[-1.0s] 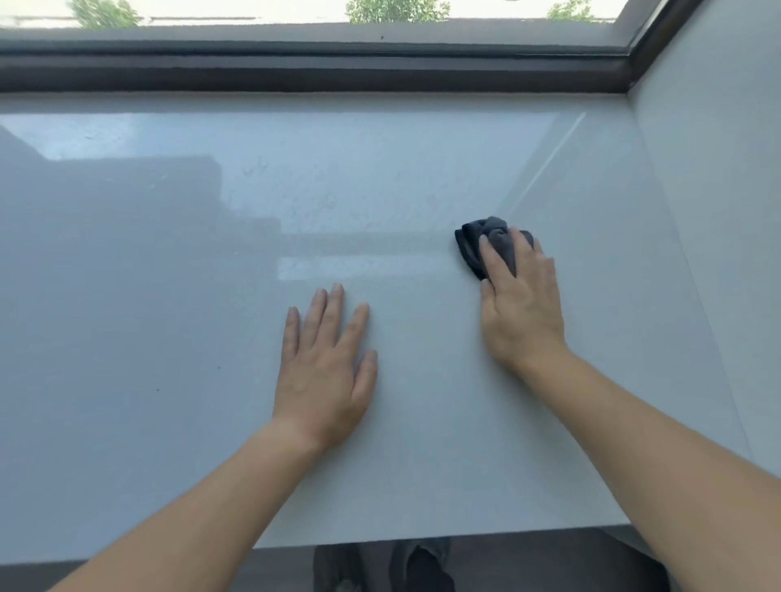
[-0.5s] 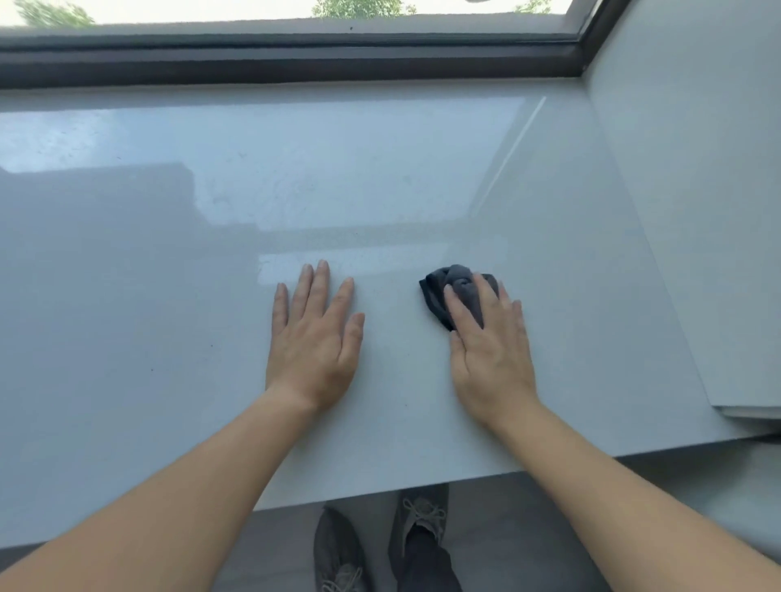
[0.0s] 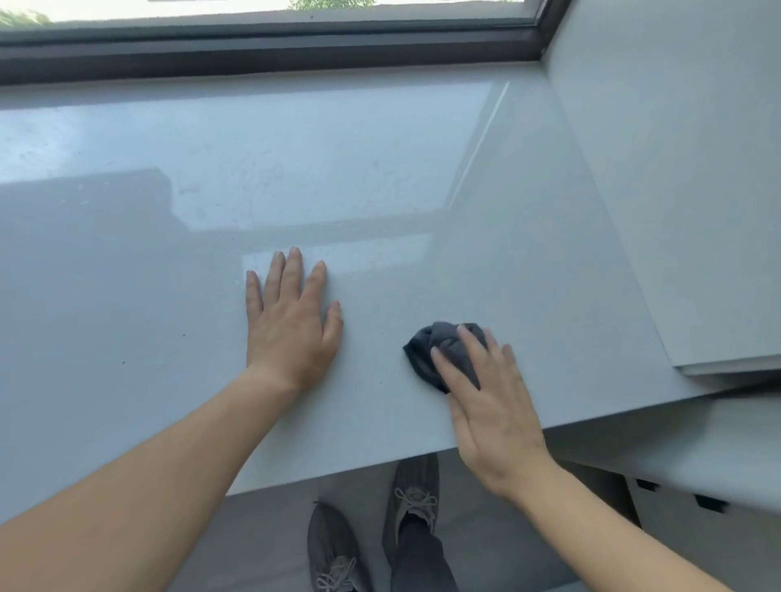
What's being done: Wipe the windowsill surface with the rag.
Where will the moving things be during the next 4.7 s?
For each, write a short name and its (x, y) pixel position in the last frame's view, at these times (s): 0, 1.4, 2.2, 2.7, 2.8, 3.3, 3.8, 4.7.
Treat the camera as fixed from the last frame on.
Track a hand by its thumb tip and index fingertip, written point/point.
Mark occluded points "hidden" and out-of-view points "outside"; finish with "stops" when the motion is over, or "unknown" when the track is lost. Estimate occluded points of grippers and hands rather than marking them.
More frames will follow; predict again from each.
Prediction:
dark gray rag: (444, 354) (436, 126) (525, 70) (516, 89) (523, 83) (535, 101) (542, 127) (542, 185)
left hand: (330, 301)/(315, 262) (402, 148)/(396, 140) (411, 147)/(395, 119) (411, 146)/(395, 118) (412, 146)/(396, 118) (409, 150)/(395, 120) (412, 150)/(397, 127) (448, 218)/(430, 182)
right hand: (457, 392)/(440, 345) (450, 147)/(433, 118) (526, 88)/(533, 64) (503, 109)/(520, 89) (509, 100)/(531, 83) (513, 120)/(539, 101) (525, 149)/(547, 124) (539, 210)/(546, 183)

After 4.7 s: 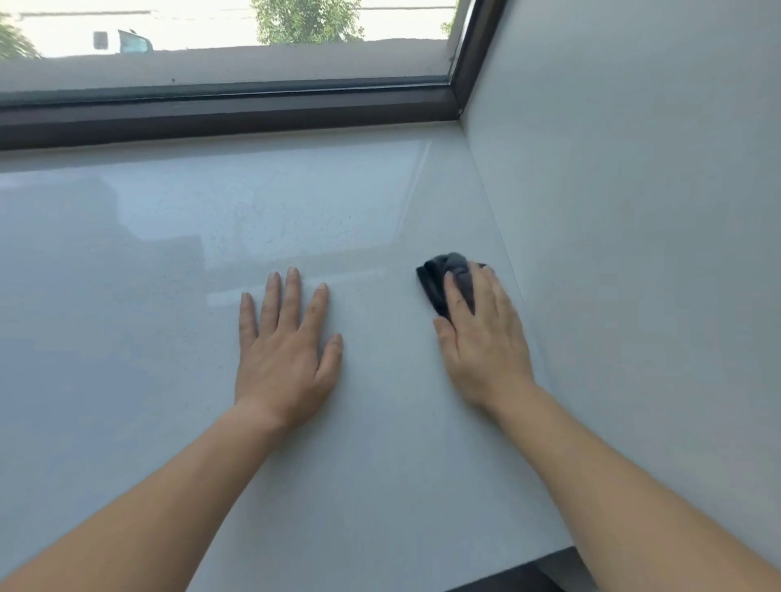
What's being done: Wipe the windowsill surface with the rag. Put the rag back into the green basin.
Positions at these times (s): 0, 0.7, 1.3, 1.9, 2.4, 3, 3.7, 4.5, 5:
dark gray rag: (449, 283) (471, 381) (526, 454) outside outside outside hidden hidden hidden
left hand: (333, 334)/(318, 283) (329, 454)/(323, 395) (339, 491)/(335, 422) outside/(217, 549) outside/(264, 580) outside unknown
right hand: (443, 317)/(457, 277) (442, 421)/(473, 368) (514, 500)/(529, 443) outside outside outside unknown

